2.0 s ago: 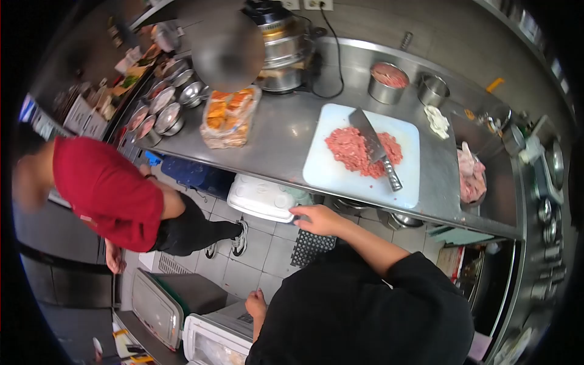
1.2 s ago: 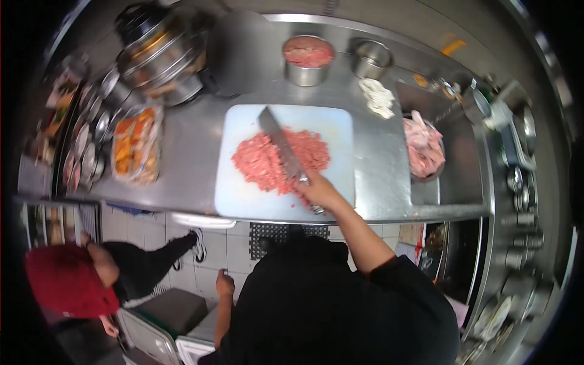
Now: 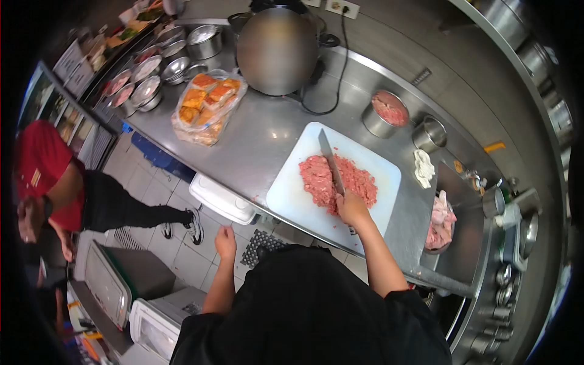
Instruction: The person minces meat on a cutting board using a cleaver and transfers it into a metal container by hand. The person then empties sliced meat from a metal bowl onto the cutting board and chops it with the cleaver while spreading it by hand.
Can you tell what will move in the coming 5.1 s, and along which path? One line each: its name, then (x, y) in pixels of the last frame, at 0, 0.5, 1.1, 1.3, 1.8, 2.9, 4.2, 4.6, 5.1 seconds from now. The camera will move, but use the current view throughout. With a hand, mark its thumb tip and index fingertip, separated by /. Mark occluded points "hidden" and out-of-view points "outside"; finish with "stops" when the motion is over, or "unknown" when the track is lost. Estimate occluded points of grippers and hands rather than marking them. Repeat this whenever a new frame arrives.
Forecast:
steel cleaver: (335, 173) (337, 172) (339, 172) (338, 172) (337, 172) (336, 171) (335, 171) (348, 165) (339, 173)
left hand: (229, 225)/(229, 229) (255, 193)/(257, 190) (226, 195)/(228, 191) (217, 179)/(216, 176) (220, 178)/(218, 175) (215, 283)/(212, 282) (249, 172)/(246, 170) stops
right hand: (338, 192)/(344, 193) (341, 192)/(346, 192) (341, 193)/(346, 194) (339, 192)/(345, 195) (341, 192)/(345, 193) (343, 193)/(345, 194) (341, 194)/(344, 192) (353, 181)/(356, 181) (347, 192)/(351, 195)

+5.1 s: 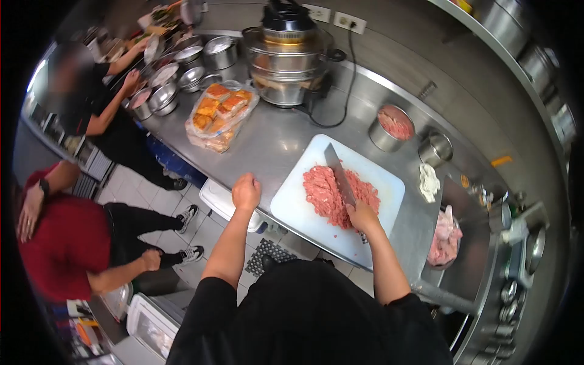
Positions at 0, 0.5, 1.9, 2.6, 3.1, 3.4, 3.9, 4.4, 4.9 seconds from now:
left hand: (256, 180)/(253, 178) (254, 180)/(250, 179) (254, 180)/(251, 179) (254, 180)/(251, 179) (252, 180)/(250, 179) (254, 179)/(251, 178) (254, 180)/(251, 178) (253, 182)/(249, 180) (245, 209)/(242, 206)

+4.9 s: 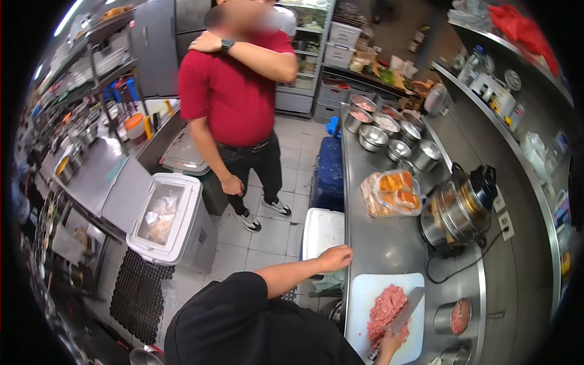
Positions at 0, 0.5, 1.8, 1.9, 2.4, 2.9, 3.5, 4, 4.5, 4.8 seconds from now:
steel cleaver: (401, 317) (404, 315) (403, 315) (403, 315) (402, 315) (404, 320) (413, 338) (435, 307) (410, 312) (411, 317)
left hand: (350, 259)/(350, 255) (172, 158)/(154, 142) (486, 180)/(490, 152) (473, 195)/(480, 174) (339, 283)/(339, 281) (399, 304)/(401, 286) (404, 311)/(414, 300) (386, 281)/(390, 270) (384, 284)/(388, 273) (383, 285)/(387, 276)
right hand: (390, 325)/(391, 326) (387, 328)/(402, 328) (393, 326)/(392, 332) (392, 327)/(390, 332) (388, 329)/(386, 331) (390, 332)/(389, 331) (398, 346)/(397, 345) (417, 323)/(416, 325) (408, 323)/(409, 325) (404, 324)/(403, 327)

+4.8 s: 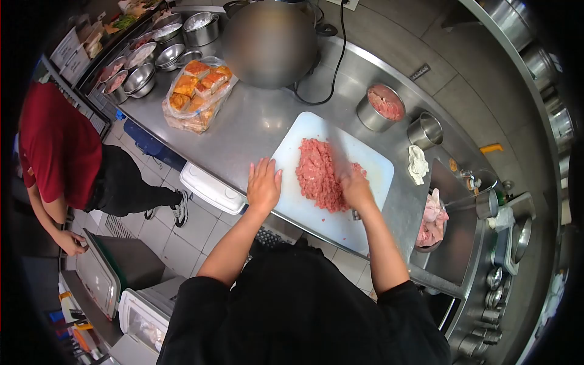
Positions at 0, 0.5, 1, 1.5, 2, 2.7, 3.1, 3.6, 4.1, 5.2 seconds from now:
steel cleaver: (341, 160) (338, 155) (331, 159) (333, 152) (324, 163) (317, 168) (353, 163) (389, 167) (342, 164) (322, 174)
left hand: (280, 170)/(272, 159) (280, 170)/(273, 159) (280, 168)/(273, 157) (278, 170)/(270, 158) (277, 170)/(270, 158) (272, 168)/(269, 165) (307, 170)/(292, 154) (353, 165)/(349, 147) (285, 169)/(284, 159) (285, 177)/(280, 165)
right hand: (342, 173)/(346, 173) (346, 171)/(349, 170) (338, 177)/(343, 177) (343, 169)/(345, 168) (333, 181)/(339, 182) (329, 186)/(336, 190) (356, 186)/(355, 190) (384, 190)/(380, 198) (352, 183)/(353, 187) (328, 192)/(332, 193)

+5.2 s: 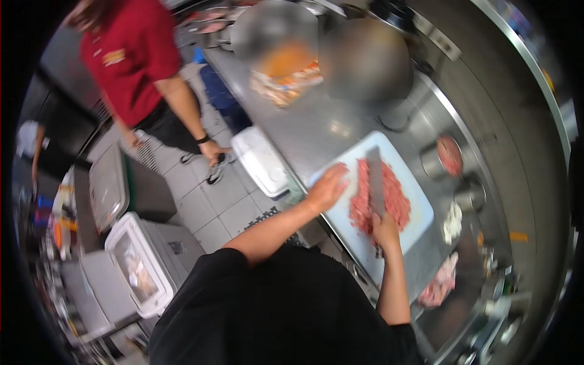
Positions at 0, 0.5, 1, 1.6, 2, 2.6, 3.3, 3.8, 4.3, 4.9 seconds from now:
steel cleaver: (377, 193) (379, 192) (379, 186) (416, 234) (399, 253) (392, 203) (415, 213) (408, 206) (385, 209) (414, 239)
pile of minced meat: (377, 197) (377, 197) (377, 197) (377, 197) (375, 193) (371, 194) (367, 192) (365, 195) stops
left hand: (346, 181)/(345, 168) (196, 232)/(189, 232) (65, 270)/(63, 276) (339, 189)/(344, 179) (415, 235)/(424, 223) (395, 187)/(396, 176) (378, 181)/(375, 157) (379, 154)/(375, 140) (380, 174)/(379, 172) (366, 236)/(394, 207)
right hand: (375, 211)/(377, 214) (377, 214)/(377, 215) (381, 204)/(382, 204) (406, 252)/(400, 256) (390, 266)/(384, 270) (382, 233)/(388, 229) (408, 234)/(414, 230) (403, 233)/(407, 229) (378, 238)/(384, 233) (404, 262)/(403, 260)

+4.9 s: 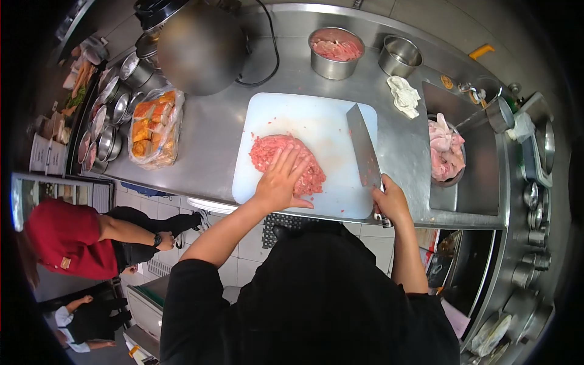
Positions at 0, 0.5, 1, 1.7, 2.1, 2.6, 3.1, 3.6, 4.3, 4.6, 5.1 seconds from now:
steel cleaver: (366, 157) (364, 153) (365, 153) (362, 152) (345, 117) (324, 143) (328, 120) (321, 140) (340, 127) (343, 144) (346, 129)
pile of minced meat: (287, 163) (293, 146) (292, 146) (303, 150) (302, 148) (298, 153) stops
left hand: (312, 201)/(309, 155) (326, 152)/(316, 127) (339, 146)/(329, 124) (282, 139)/(267, 120) (296, 163)/(282, 135) (285, 166)/(262, 139) (276, 161)/(256, 141) stops
right hand: (374, 188)/(374, 185) (375, 182)/(373, 177) (375, 183)/(372, 175) (372, 181)/(371, 178) (350, 150)/(358, 148) (334, 165)/(341, 167) (336, 154)/(341, 147) (331, 163)/(337, 159) (347, 157)/(353, 160) (352, 155)/(356, 158) (354, 158)/(358, 159)

